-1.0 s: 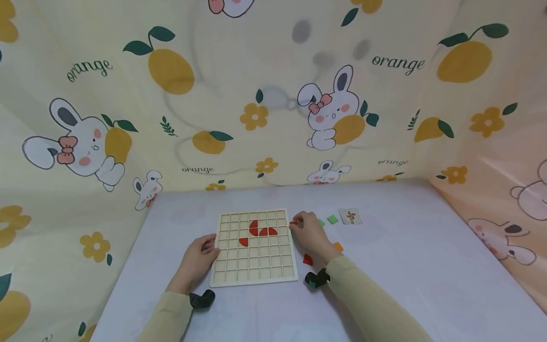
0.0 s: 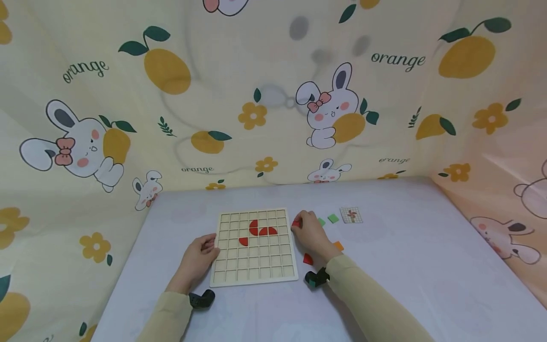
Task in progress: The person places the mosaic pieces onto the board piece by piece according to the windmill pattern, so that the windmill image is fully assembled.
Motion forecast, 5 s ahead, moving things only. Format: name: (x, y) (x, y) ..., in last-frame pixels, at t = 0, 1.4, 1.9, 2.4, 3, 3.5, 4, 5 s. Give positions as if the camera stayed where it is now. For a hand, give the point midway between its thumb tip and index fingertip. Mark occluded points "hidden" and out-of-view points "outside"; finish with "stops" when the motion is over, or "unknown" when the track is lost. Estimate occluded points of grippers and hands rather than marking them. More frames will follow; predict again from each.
red quarter-circle mosaic piece: (296, 224) (263, 237) (255, 242) (252, 242) stops
right hand: (298, 225) (270, 236) (261, 241) stops

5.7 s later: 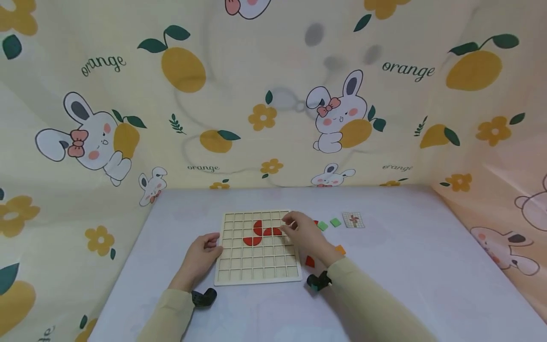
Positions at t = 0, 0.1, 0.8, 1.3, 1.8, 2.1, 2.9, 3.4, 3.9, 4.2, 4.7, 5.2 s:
red quarter-circle mosaic piece: (315, 222) (315, 222) (312, 224) (312, 224) (313, 224) (311, 223) (289, 234) (269, 240) stops
right hand: (287, 225) (301, 219) (317, 223) (318, 224) (317, 223) (316, 222) (294, 233) (275, 239) (273, 239) (273, 243) (273, 243) (283, 236)

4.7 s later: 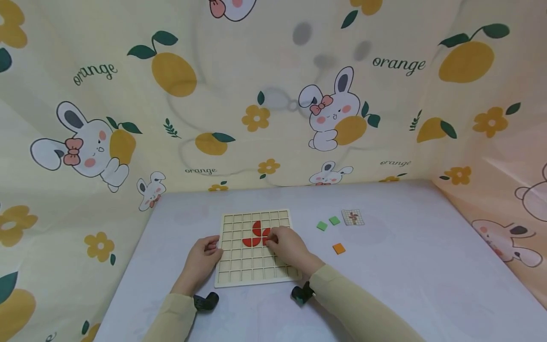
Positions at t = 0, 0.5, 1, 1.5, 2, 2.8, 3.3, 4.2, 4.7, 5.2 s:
red quarter-circle mosaic piece: (309, 261) (309, 261) (309, 261) (309, 261) (309, 259) (308, 257) (307, 257) (289, 244) (269, 248) (265, 251)
right hand: (272, 243) (281, 235) (308, 236) (312, 250) (311, 257) (311, 259) (311, 258) (294, 242) (273, 246) (270, 248)

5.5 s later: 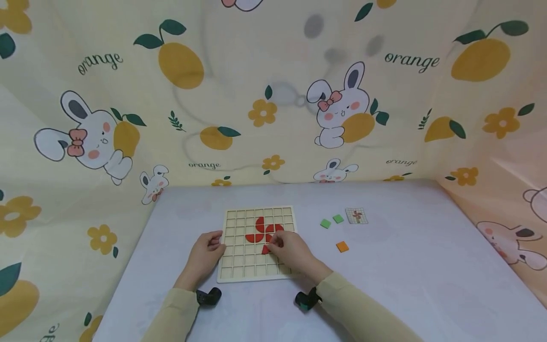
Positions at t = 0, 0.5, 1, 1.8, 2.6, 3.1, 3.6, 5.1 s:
green square mosaic piece: (326, 223) (326, 223) (326, 223) (326, 223) (326, 223) (326, 223) (325, 223) (261, 244)
right hand: (273, 247) (269, 250) (272, 247) (272, 248) (327, 221) (332, 224) (333, 225) (267, 241)

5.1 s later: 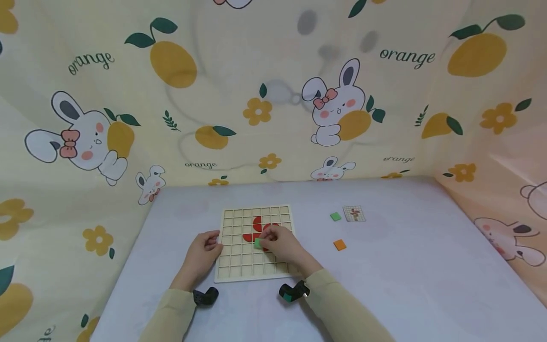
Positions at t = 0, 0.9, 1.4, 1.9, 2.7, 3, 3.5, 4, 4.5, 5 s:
orange square mosaic piece: (339, 245) (339, 245) (339, 245) (339, 245) (339, 245) (338, 244) (337, 243) (334, 242) (309, 239) (277, 245)
right hand: (264, 240) (263, 245) (268, 239) (332, 214) (339, 220) (340, 237) (340, 244) (340, 245) (316, 238) (283, 242)

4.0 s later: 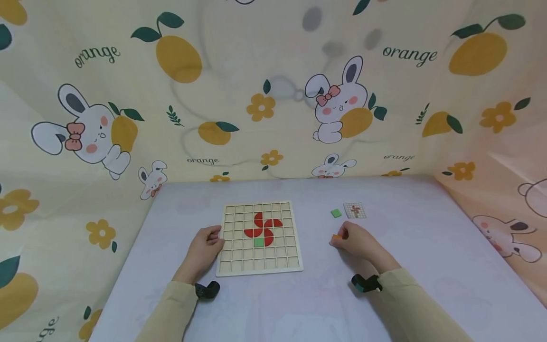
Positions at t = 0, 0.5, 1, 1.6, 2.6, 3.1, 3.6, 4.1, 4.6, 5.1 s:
orange square mosaic piece: (335, 238) (310, 235) (278, 241) (259, 252) stops
right hand: (340, 241) (317, 234) (284, 238) (265, 250) (264, 253) (271, 244) (326, 213) (339, 214) (339, 214) (336, 219)

